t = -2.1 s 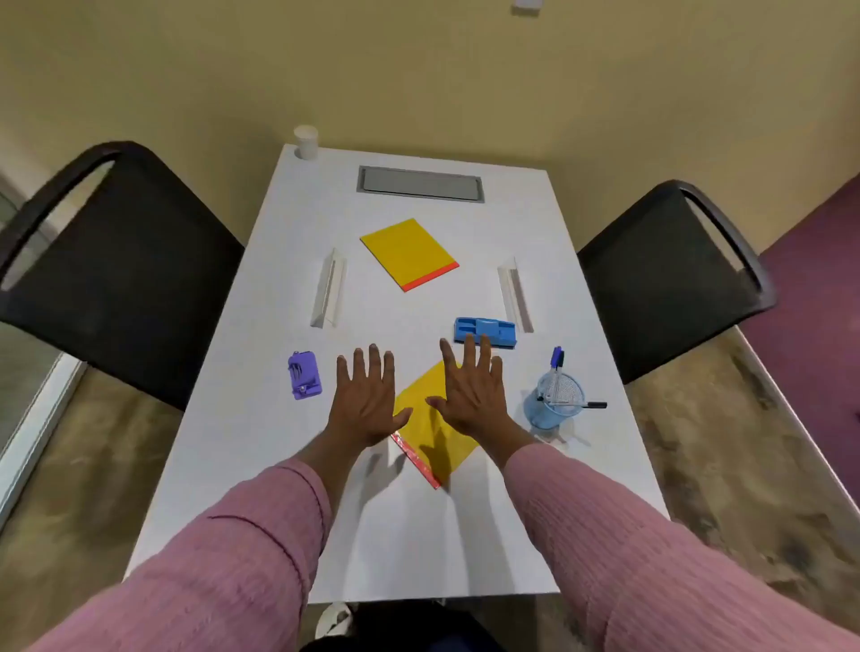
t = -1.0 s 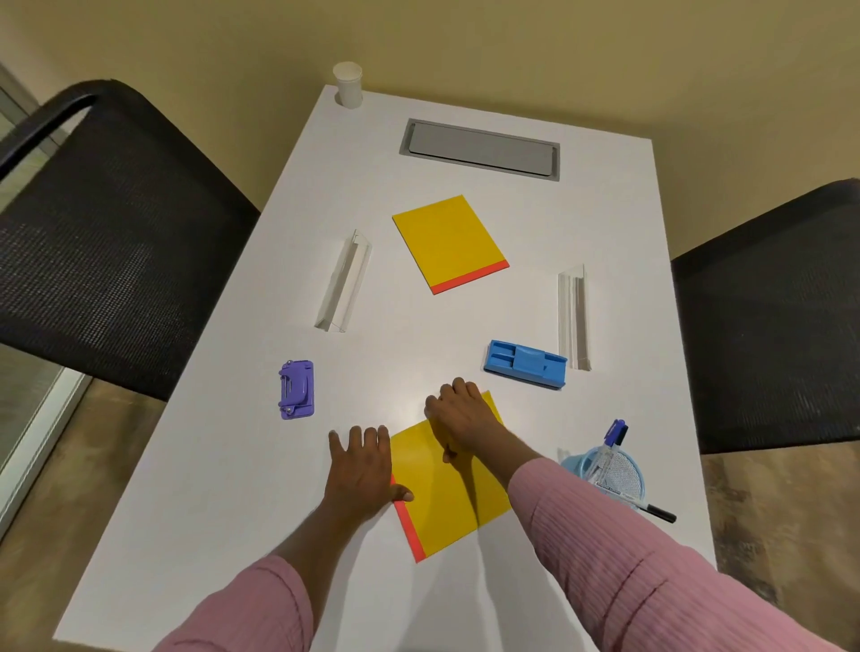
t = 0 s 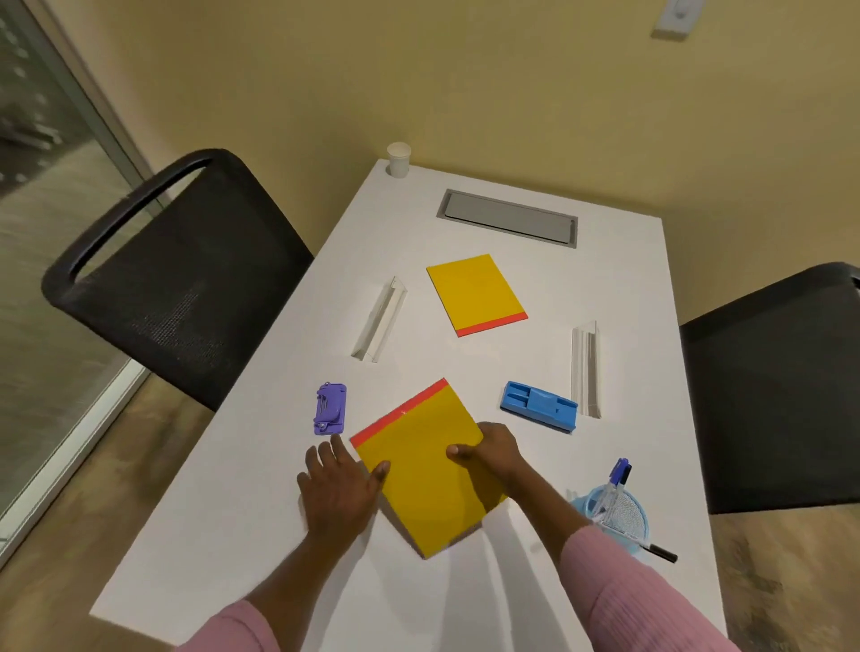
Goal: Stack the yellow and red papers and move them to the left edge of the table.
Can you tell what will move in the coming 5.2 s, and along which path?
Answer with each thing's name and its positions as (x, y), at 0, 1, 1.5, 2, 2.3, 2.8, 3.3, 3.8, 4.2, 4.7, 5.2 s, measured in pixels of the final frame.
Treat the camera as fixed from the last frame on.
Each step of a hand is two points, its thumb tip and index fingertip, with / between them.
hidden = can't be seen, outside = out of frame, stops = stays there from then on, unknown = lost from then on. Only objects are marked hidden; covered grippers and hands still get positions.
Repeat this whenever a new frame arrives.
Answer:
yellow notebook with red spine: (433, 465) (38, 597) outside outside outside outside (92, 82) (257, 74) (324, 97) (385, 110) (434, 146)
left hand: (385, 461)/(334, 458) outside outside outside outside outside (48, 49)/(78, 44) (234, 49)/(246, 32) (309, 65)/(326, 57) (377, 72)/(401, 69) (426, 105)/(438, 110)
right hand: (447, 443)/(461, 445) (133, 564)/(149, 540) outside outside outside outside (113, 91)/(108, 92) (261, 76)/(261, 82) (319, 98)/(322, 101) (372, 108)/(377, 112) (424, 148)/(428, 156)

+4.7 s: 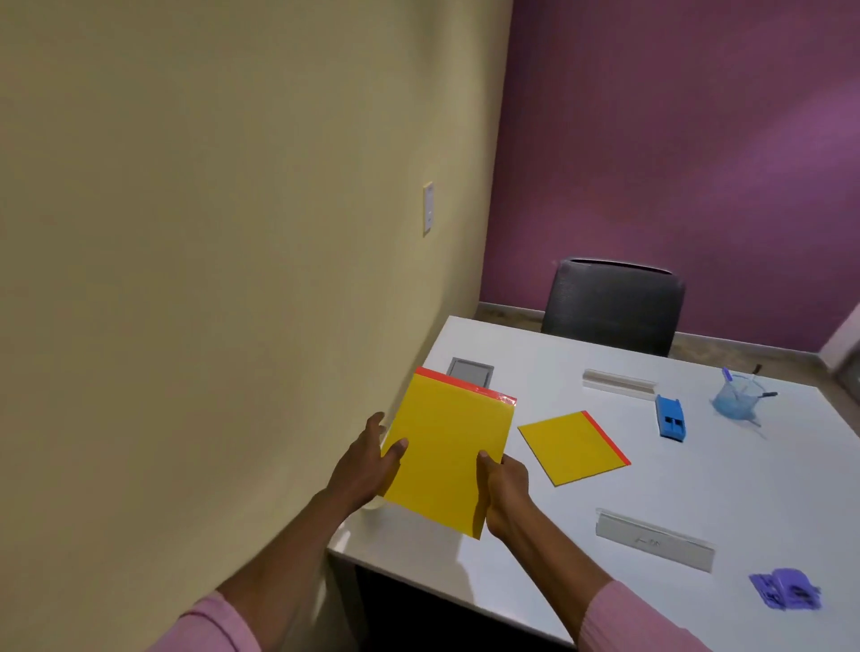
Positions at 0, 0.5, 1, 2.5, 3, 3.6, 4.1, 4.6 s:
yellow notebook with red spine: (446, 450) (460, 428) (431, 458) (411, 475) (401, 437) stops
left hand: (405, 439)/(383, 413) (415, 409)/(406, 403) (407, 422)/(387, 421) (404, 443)/(385, 438) (471, 415)/(457, 398) (549, 410)/(535, 393) (568, 425)/(552, 409) (569, 427)/(546, 419)
right hand: (482, 455)/(478, 454) (486, 426)/(483, 428) (457, 443)/(456, 449) (433, 457)/(441, 464) (487, 428)/(499, 437) (570, 427)/(590, 443) (592, 448)/(609, 469) (589, 450)/(596, 471)

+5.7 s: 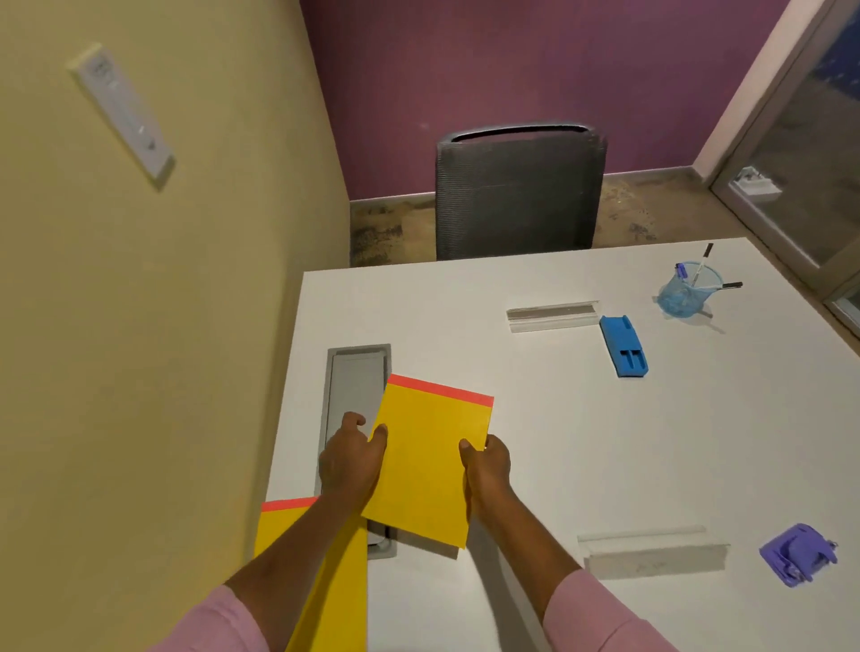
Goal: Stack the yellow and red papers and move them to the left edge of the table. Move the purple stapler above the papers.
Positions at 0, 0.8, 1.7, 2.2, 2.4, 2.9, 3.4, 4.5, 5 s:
yellow notebook with red spine: (429, 458) (333, 550) (325, 575) (323, 578) (323, 578) (319, 578) (318, 537) stops
left hand: (381, 424)/(362, 422) (275, 502)/(263, 510) (297, 528)/(261, 532) (297, 531)/(260, 535) (297, 531)/(258, 535) (300, 531)/(256, 528) (345, 519)/(306, 495) (702, 632)/(639, 537) outside/(782, 532)
right hand: (465, 441)/(464, 440) (362, 516)/(366, 511) (346, 537)/(354, 533) (339, 548)/(359, 538) (341, 549)/(363, 534) (337, 551)/(362, 529) (357, 531)/(387, 496) outside/(777, 629) outside

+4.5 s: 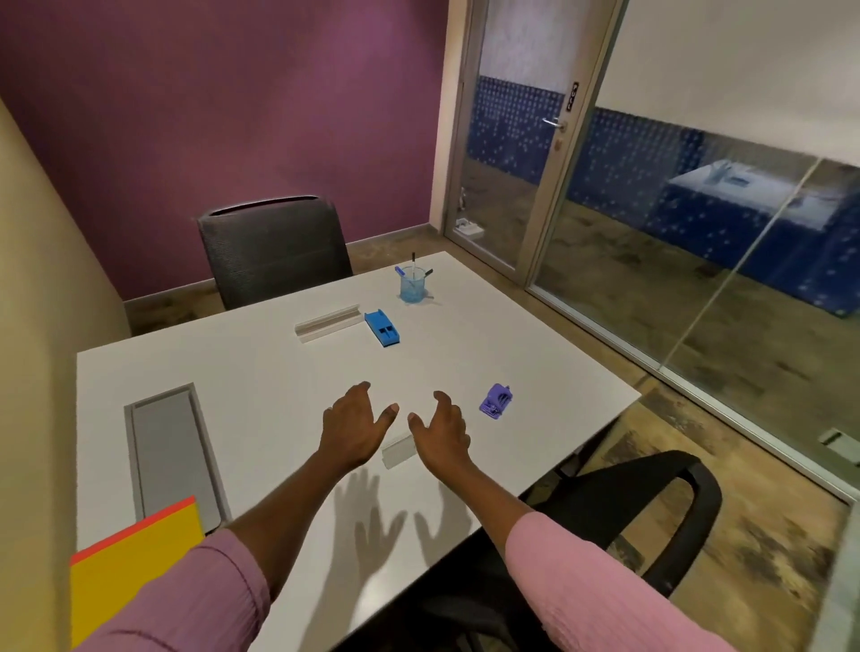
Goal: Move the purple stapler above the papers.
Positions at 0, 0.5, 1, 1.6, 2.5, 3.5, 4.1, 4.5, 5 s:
purple stapler (hole punch): (496, 401) (496, 401) (496, 401) (498, 397) (507, 395) (364, 394) (205, 491) (168, 488) (153, 462)
left hand: (392, 403)/(364, 384) (466, 376)/(436, 359) (502, 379)/(477, 362) (505, 403)/(483, 388) (506, 402)/(481, 387) (382, 399)/(362, 393) (204, 499)/(205, 474) (147, 483)/(154, 477) (98, 471)/(102, 469)
right hand: (413, 412)/(434, 395) (485, 377)/(499, 363) (513, 373)/(514, 363) (501, 387)/(491, 377) (511, 393)/(520, 387) (369, 403)/(358, 396) (220, 468)/(225, 453) (180, 481)/(180, 476) (164, 456)/(174, 454)

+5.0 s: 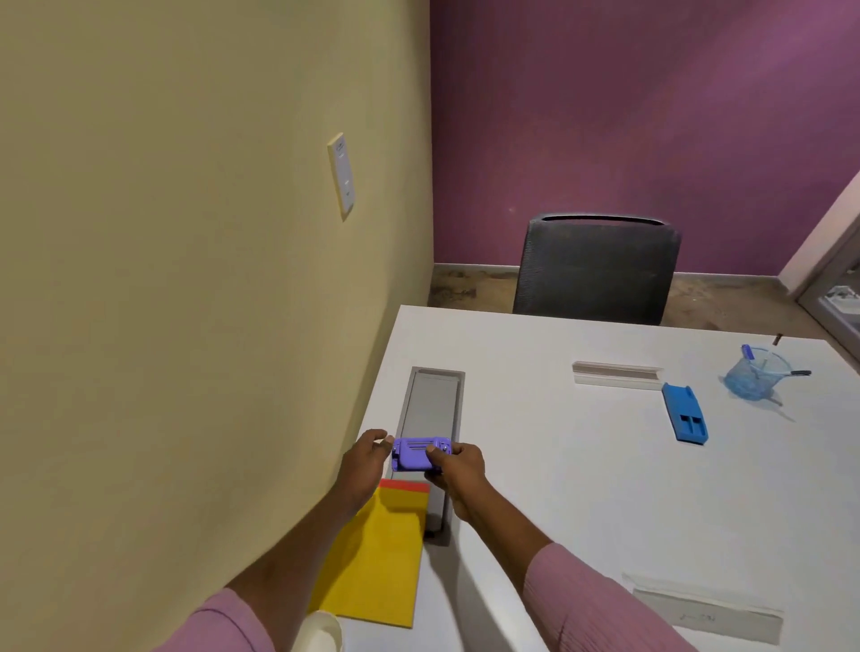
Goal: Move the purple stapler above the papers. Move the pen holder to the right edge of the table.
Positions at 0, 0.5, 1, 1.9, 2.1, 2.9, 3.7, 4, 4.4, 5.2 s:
purple stapler (hole punch): (421, 453) (402, 450) (393, 458) stops
left hand: (386, 438)/(387, 434) (382, 437)/(382, 439) (377, 438)/(370, 441) (387, 448)/(373, 441) (400, 451)/(381, 438) (593, 527)/(556, 469) outside unknown
right hand: (430, 452)/(436, 451) (407, 442)/(413, 445) (400, 443)/(406, 450) (407, 444)/(412, 456) (420, 442)/(428, 443) (607, 554)/(638, 523) outside unknown

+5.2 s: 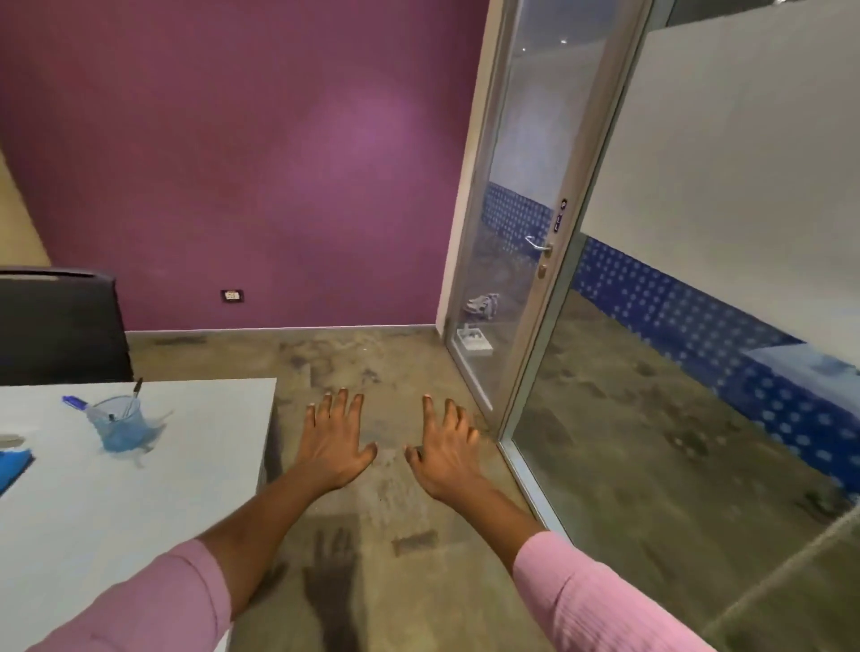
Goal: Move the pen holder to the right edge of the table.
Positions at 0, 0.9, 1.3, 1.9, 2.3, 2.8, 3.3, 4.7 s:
blue mesh pen holder with pens: (121, 423) (121, 423) (121, 423) (121, 423) (121, 420) (137, 382) (207, 315) (157, 224)
left hand: (379, 441)/(358, 393) (186, 357)/(141, 344) (120, 382)/(67, 383) (102, 414)/(67, 441) (106, 421)/(90, 440) (121, 375)/(88, 390) (193, 300)/(162, 312) (143, 218)/(113, 218)
right hand: (406, 443)/(431, 395) (202, 337)/(204, 313) (129, 355)/(120, 339) (97, 403)/(83, 404) (112, 403)/(116, 407) (143, 368)/(145, 373) (213, 310)/(217, 311) (160, 222)/(162, 225)

